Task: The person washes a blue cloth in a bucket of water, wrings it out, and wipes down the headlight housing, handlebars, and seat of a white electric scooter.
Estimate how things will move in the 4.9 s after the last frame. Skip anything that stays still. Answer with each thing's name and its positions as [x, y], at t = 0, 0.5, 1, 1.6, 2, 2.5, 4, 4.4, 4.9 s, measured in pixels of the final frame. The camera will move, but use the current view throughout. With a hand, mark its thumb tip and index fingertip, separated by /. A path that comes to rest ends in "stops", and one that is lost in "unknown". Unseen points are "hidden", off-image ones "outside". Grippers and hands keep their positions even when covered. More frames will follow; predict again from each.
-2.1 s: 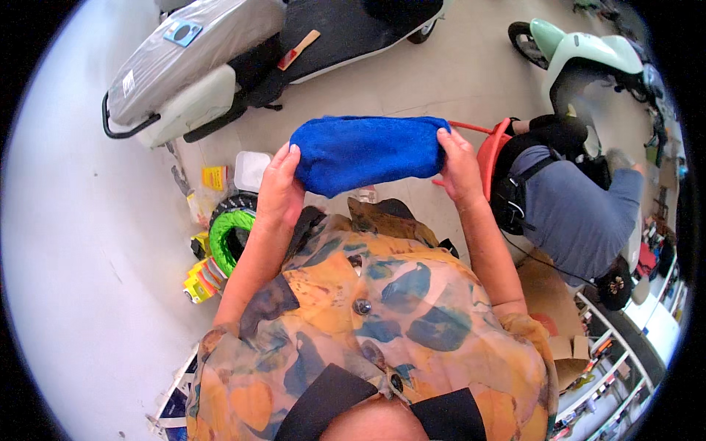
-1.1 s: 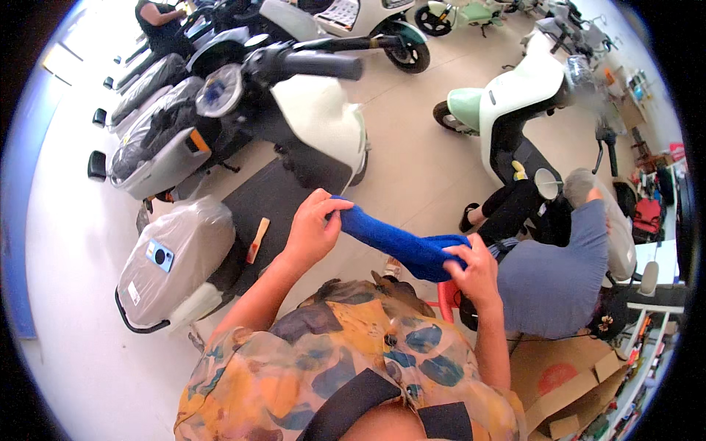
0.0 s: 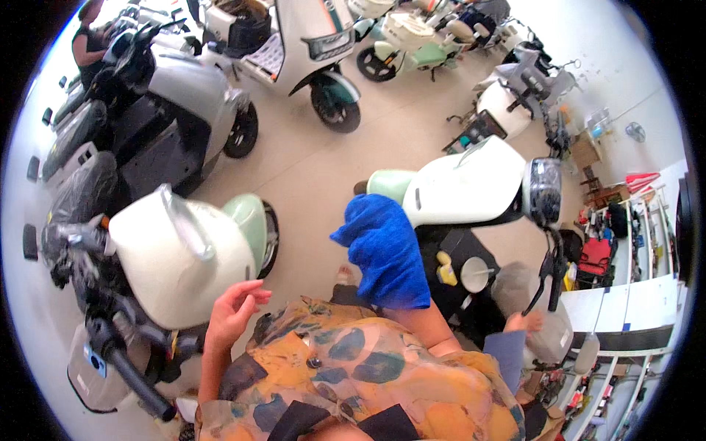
blue cloth: [384, 251] [369, 152] [323, 90] [321, 59] [410, 55] [452, 61] [515, 93] [543, 129] [565, 156]
left hand: [254, 296]/[261, 282] [349, 153]/[370, 158] [320, 100]/[325, 114] [322, 54]/[329, 56] [400, 48]/[408, 45] [414, 40]/[418, 40] [497, 76]/[499, 78] [526, 110]/[527, 112] [546, 138]/[545, 139]
right hand: [359, 244]/[364, 230] [345, 175]/[332, 141] [339, 89]/[332, 103] [331, 73]/[328, 73] [394, 61]/[394, 58] [439, 53]/[441, 56] [509, 83]/[506, 87] [538, 119]/[535, 122] [559, 145]/[556, 149]

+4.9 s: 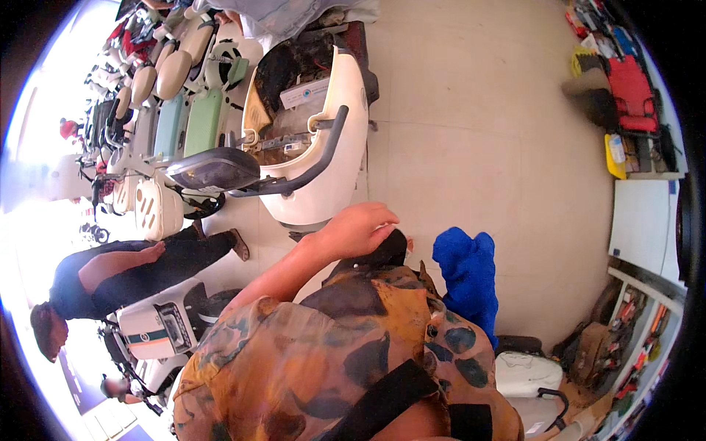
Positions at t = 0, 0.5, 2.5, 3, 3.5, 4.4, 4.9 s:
blue cloth: [469, 278] [555, 188] hidden hidden hidden hidden hidden
left hand: [389, 229]/[394, 222] [424, 128]/[427, 129] unknown
right hand: [425, 268]/[434, 252] [528, 174]/[532, 167] outside/[539, 4] outside outside outside outside

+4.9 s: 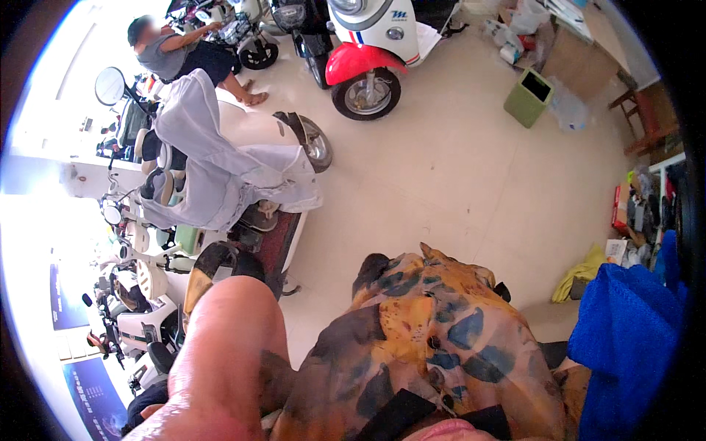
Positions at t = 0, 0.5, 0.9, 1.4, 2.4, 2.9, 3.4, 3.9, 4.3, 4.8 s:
blue cloth: [621, 336] [642, 227] [510, 87] [468, 17] [483, 21] [453, 20] [453, 14] [419, 20] [395, 19] outside
right hand: [518, 279]/[509, 283] [593, 158]/[583, 159] [532, 57]/[517, 53] [465, 3]/[455, 13] [481, 3]/[472, 12] [448, 3]/[439, 15] [442, 9]/[437, 6] [412, 14]/[403, 14] [394, 7]/[382, 14] outside

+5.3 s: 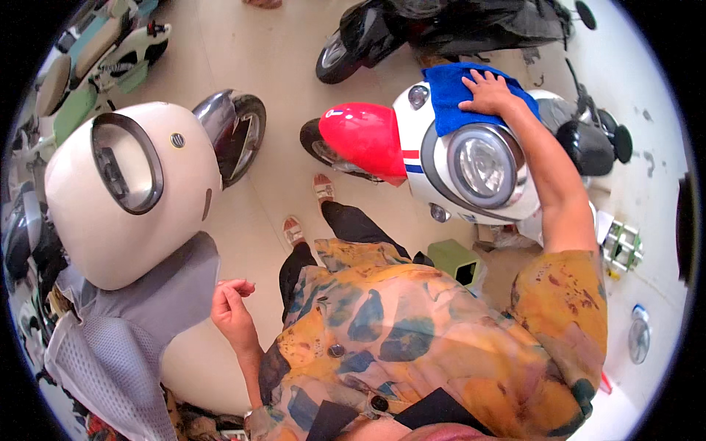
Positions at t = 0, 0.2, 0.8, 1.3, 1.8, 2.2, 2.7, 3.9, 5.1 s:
blue cloth: [469, 96] [450, 96] [401, 135] [396, 118] [429, 177] [519, 220] [517, 189] [496, 152] [474, 218]
left hand: [229, 285]/[243, 286] [233, 282]/[246, 283] [235, 270]/[247, 270] [232, 277]/[244, 277] [223, 285]/[234, 288] [231, 287]/[243, 288] [285, 278]/[293, 279] [314, 115]/[320, 131] [380, 155]/[375, 167]
right hand: [461, 101]/[467, 78] [436, 91]/[439, 77] [425, 156]/[412, 145] [407, 142]/[407, 128] [439, 197]/[439, 186] [534, 225]/[539, 216] [521, 188]/[542, 180] [468, 116]/[465, 114] [469, 217]/[481, 216]

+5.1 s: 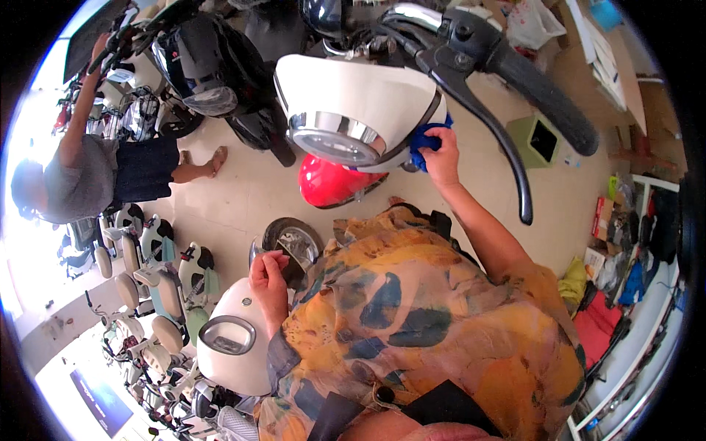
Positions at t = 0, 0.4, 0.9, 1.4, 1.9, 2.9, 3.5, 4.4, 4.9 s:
blue cloth: [426, 143] [415, 148] [353, 187] [540, 104] [561, 141] [498, 59] [395, 20] [462, 93] outside
left hand: [267, 255]/[278, 256] [288, 245]/[297, 246] [336, 182]/[337, 168] [498, 132]/[574, 77] [530, 113]/[597, 124] [473, 38]/[491, 9] [395, 45]/outside [472, 149]/[517, 158] outside
right hand: [423, 147]/[427, 134] [417, 145]/[415, 131] [413, 176]/[396, 160] [625, 159]/[609, 109] [646, 182]/[626, 119] [575, 100]/[562, 91] [574, 104]/[563, 90] [585, 101]/[568, 84] [592, 105]/[575, 94]

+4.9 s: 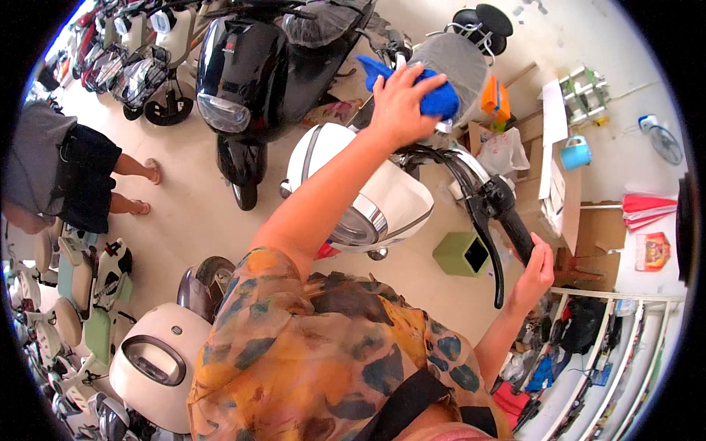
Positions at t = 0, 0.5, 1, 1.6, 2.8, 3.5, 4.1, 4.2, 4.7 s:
blue cloth: [422, 92] [393, 122] [372, 28] [379, 85] [364, 49] [374, 58] [379, 55] [378, 55] [371, 59]
left hand: [433, 110]/[439, 81] [402, 139]/[386, 120] [377, 27]/[370, 22] [368, 95]/[388, 82] [350, 54]/[363, 40] [359, 56]/[376, 47] [369, 61]/[378, 46] [366, 64]/[380, 47] [359, 57]/[382, 46]
right hand: [541, 245]/[532, 236] [540, 245]/[531, 236] [540, 250]/[531, 242] [538, 255]/[530, 246] [538, 248]/[528, 244] [537, 253]/[527, 250] stops

